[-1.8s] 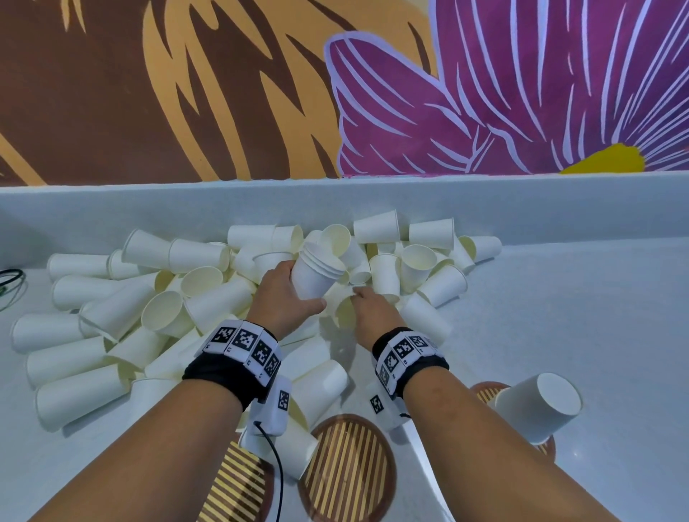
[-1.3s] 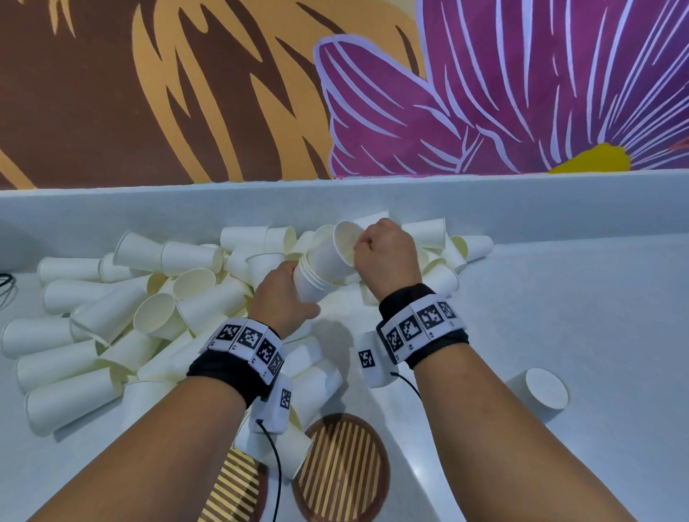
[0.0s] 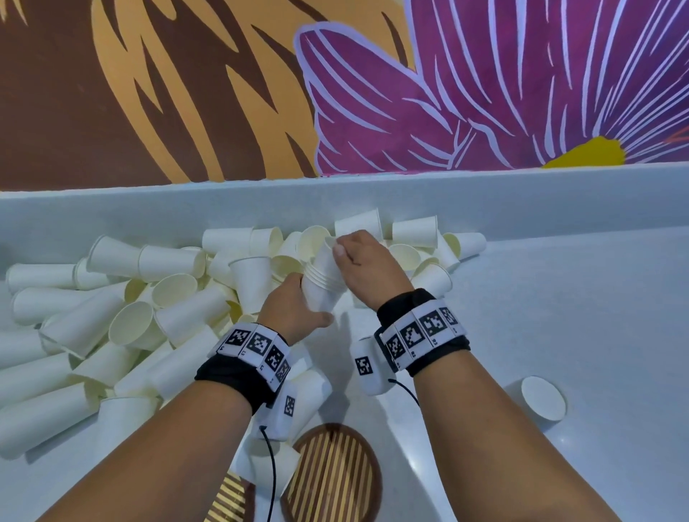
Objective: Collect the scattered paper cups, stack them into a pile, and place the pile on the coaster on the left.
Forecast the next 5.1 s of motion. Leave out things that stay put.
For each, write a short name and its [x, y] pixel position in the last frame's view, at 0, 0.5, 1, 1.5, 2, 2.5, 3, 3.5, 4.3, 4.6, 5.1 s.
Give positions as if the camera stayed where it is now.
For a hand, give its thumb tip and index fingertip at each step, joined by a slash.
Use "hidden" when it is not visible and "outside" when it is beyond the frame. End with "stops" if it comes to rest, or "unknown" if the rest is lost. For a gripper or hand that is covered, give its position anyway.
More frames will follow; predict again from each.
stack of white paper cups: [322, 283] [330, 281] [330, 286] [333, 276] [333, 283] [331, 286] [329, 294] [323, 287] [323, 286] [321, 291] [308, 292]
white paper cup: [404, 259] [398, 257] [343, 250] [340, 257] hidden hidden hidden hidden hidden hidden hidden
white paper cup: [433, 282] [433, 282] [433, 282] [433, 282] [433, 282] [403, 271] [364, 257] hidden hidden hidden hidden
white paper cup: hidden hidden hidden hidden hidden hidden hidden hidden [375, 254] [360, 273] [313, 273]
left hand: [334, 315]/[309, 284] [338, 313]/[315, 283] [336, 320]/[311, 289] [340, 310]/[314, 282] [342, 315]/[318, 286] [339, 319]/[314, 288] [333, 329]/[310, 293] [328, 322]/[302, 291] [328, 321]/[301, 289] [329, 327]/[305, 295] [319, 340]/[286, 310]
right hand: [336, 241]/[336, 254] [389, 281]/[390, 275] [366, 228]/[355, 230] [369, 237]/[359, 243] [393, 293]/[399, 284] [411, 291]/[421, 280] [382, 220]/[369, 204] [369, 283]/[366, 264] [360, 280]/[367, 264] [381, 252]/[376, 248] [336, 254]/[322, 255]

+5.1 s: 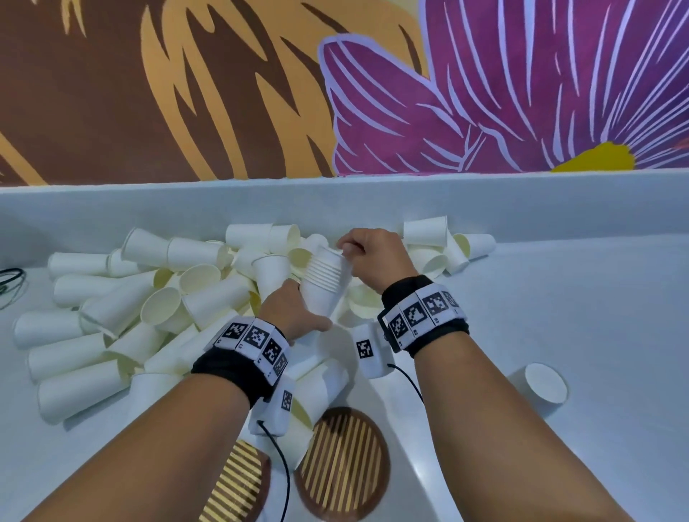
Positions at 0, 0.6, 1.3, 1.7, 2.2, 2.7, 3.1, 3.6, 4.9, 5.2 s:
stack of white paper cups: [325, 281] [323, 296] [333, 305] [347, 289] [338, 298] [341, 288] [337, 309] [331, 342] [344, 440] [352, 433]
white paper cup: [363, 302] [369, 312] [378, 274] [357, 265] hidden hidden hidden hidden hidden hidden
white paper cup: hidden [465, 349] hidden hidden hidden [354, 264] hidden hidden hidden hidden
left hand: [334, 325]/[304, 297] [331, 335]/[301, 307] [336, 347]/[308, 313] [349, 336]/[324, 297] [340, 339]/[316, 300] [341, 336]/[316, 296] [330, 351]/[320, 297] [303, 371]/[305, 319] [367, 484]/[335, 419] [365, 472]/[340, 413]
right hand: [352, 245]/[339, 246] [372, 315]/[368, 294] [407, 257]/[401, 243] [388, 246]/[379, 245] [410, 326]/[414, 313] [375, 245]/[368, 237] [363, 326]/[340, 258] [350, 376]/[358, 312] [338, 494]/[340, 458] [364, 477]/[358, 422]

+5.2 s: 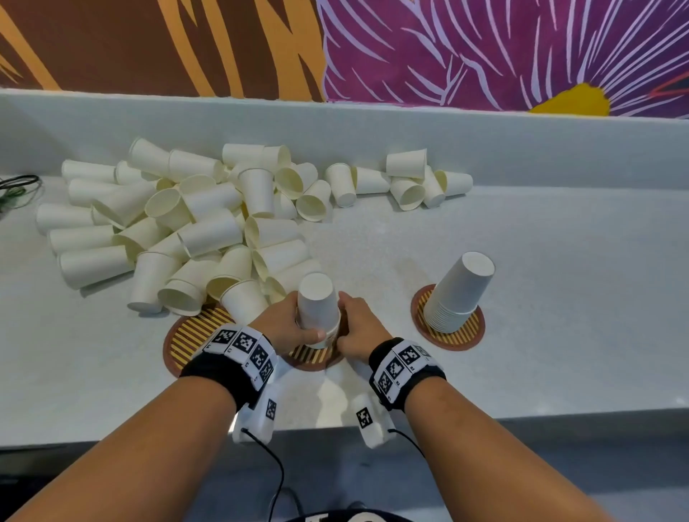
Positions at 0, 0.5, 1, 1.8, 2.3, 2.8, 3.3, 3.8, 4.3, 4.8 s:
stack of white paper cups: [319, 307] [336, 303] [368, 289] [394, 278] stops
stack of white paper cups: hidden hidden hidden hidden hidden hidden hidden hidden [245, 243] [213, 238]
tall stack of white paper cups: [459, 293] [459, 293] [479, 285] [498, 279] stops
round striped wooden coaster: [314, 347] [314, 347] [358, 323] [383, 309] [379, 305] [380, 302] [363, 299] stops
round striped wooden coaster: [448, 317] [451, 318] [467, 310] [482, 304] stops
white paper cup: hidden hidden hidden hidden hidden hidden [255, 316] [255, 316] [255, 316] [236, 293]
left hand: [326, 333]/[311, 295] [340, 327]/[324, 292] [377, 313]/[356, 282] [394, 306]/[376, 273] [367, 317]/[353, 290] [312, 316]/[304, 299] [246, 291]/[244, 275] [235, 287]/[238, 266] [254, 274]/[246, 233] [231, 262]/[204, 245]
right hand: [326, 341]/[326, 306] [388, 329]/[397, 313] [410, 320]/[417, 309] [428, 315]/[434, 302] [408, 315]/[412, 309] [364, 316]/[360, 321] [296, 285]/[296, 280] [300, 280]/[299, 267] [269, 228]/[268, 233] [226, 314]/[242, 273]

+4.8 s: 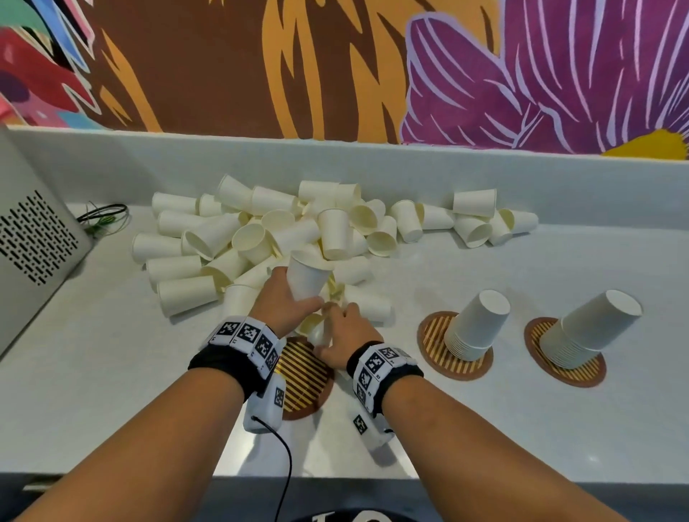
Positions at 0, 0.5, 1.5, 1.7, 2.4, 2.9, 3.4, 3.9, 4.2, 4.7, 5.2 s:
stack of white paper cups: [308, 276] [313, 281] [311, 269] [315, 276] [288, 269] [297, 272] [294, 272] [295, 278] [284, 271] [270, 271] [289, 262]
white paper cup: [321, 329] [354, 259] hidden hidden hidden hidden hidden hidden hidden hidden hidden
white paper cup: [367, 306] [367, 306] [361, 282] [354, 227] hidden hidden hidden hidden hidden hidden hidden
white paper cup: hidden hidden [319, 310] [319, 310] [315, 305] [341, 302] [337, 290] [316, 252] hidden hidden hidden
white paper cup: hidden hidden hidden hidden hidden hidden hidden [313, 302] [313, 302] [319, 280] [297, 243]
left hand: [326, 300]/[296, 281] [317, 310]/[293, 281] [317, 304]/[288, 281] [315, 306]/[285, 281] [297, 306]/[269, 281] [307, 310]/[284, 290] [302, 312]/[279, 286] [291, 310]/[280, 282] [281, 308]/[270, 282] [266, 307]/[247, 282] [288, 304]/[276, 285]
right hand: [315, 350]/[327, 310] [369, 249]/[373, 253] [370, 273]/[372, 266] [377, 218]/[378, 225] [330, 311]/[330, 297] [358, 289]/[357, 283] [362, 283]/[354, 269] [351, 246]/[331, 219] [329, 272]/[307, 251] [324, 276]/[329, 278] [329, 249]/[313, 235]

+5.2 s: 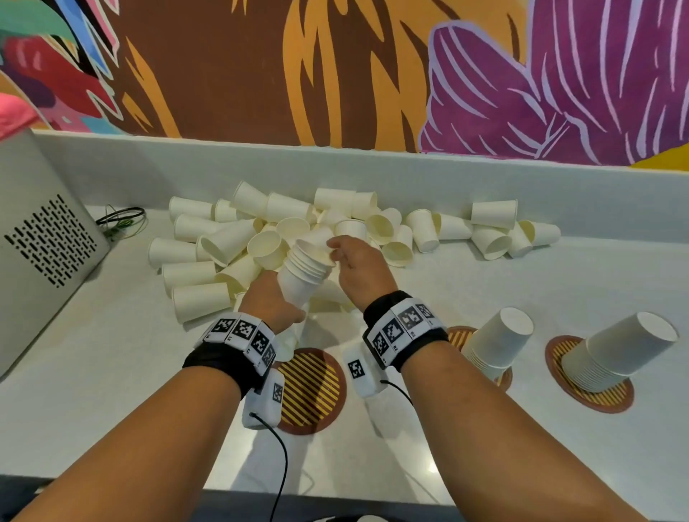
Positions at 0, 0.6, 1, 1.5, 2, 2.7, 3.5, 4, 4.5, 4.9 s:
stack of white paper cups: [305, 272] [309, 272] [311, 273] [305, 265] [321, 259] [329, 265] [311, 258] [331, 249] [335, 277] [340, 317]
white paper cup: hidden [341, 289] [337, 295] [353, 243] [328, 243] hidden hidden hidden hidden hidden
white paper cup: hidden [375, 272] [375, 272] hidden hidden [392, 229] hidden hidden hidden hidden
white paper cup: hidden hidden hidden hidden hidden [351, 291] [355, 291] [341, 226] hidden hidden
left hand: [302, 315]/[291, 295] [319, 313]/[298, 291] [322, 312]/[300, 290] [304, 303]/[284, 277] [322, 301]/[300, 273] [327, 305]/[306, 276] [313, 301]/[293, 279] [333, 293]/[318, 268] [332, 314]/[323, 272] [322, 345]/[317, 297]
right hand: [345, 260]/[329, 246] [368, 308]/[367, 296] [352, 296]/[359, 282] [373, 229]/[371, 231] [365, 249]/[352, 245] [416, 234]/[403, 221] [358, 303]/[362, 297] [354, 224]/[354, 238] [347, 299]/[342, 233] [345, 348]/[359, 291]

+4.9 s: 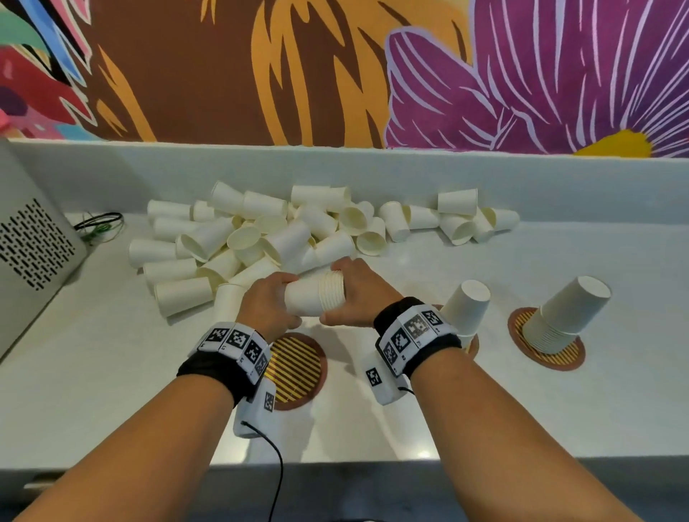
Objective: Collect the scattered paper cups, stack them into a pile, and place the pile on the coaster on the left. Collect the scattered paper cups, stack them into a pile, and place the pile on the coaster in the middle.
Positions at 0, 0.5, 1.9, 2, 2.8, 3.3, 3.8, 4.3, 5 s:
stack of white paper cups: [315, 294] [310, 328] [351, 320] [353, 314] [355, 303] stops
round striped wooden coaster: [289, 370] [289, 370] [343, 348] [344, 343] [349, 331] [352, 326] stops
left hand: [301, 323]/[295, 280] [310, 351]/[291, 295] [321, 358]/[338, 327] [325, 351]/[339, 319] [339, 342]/[333, 312] [363, 359]/[363, 343] [429, 353]/[422, 332] [449, 347]/[431, 312] [451, 344]/[432, 309]
right hand: [321, 320]/[333, 270] [308, 370]/[319, 337] [338, 343]/[356, 321] [341, 337]/[359, 316] [360, 334]/[367, 301] [412, 353]/[407, 344] [478, 350]/[482, 340] [462, 343]/[461, 324] [455, 340]/[455, 317]

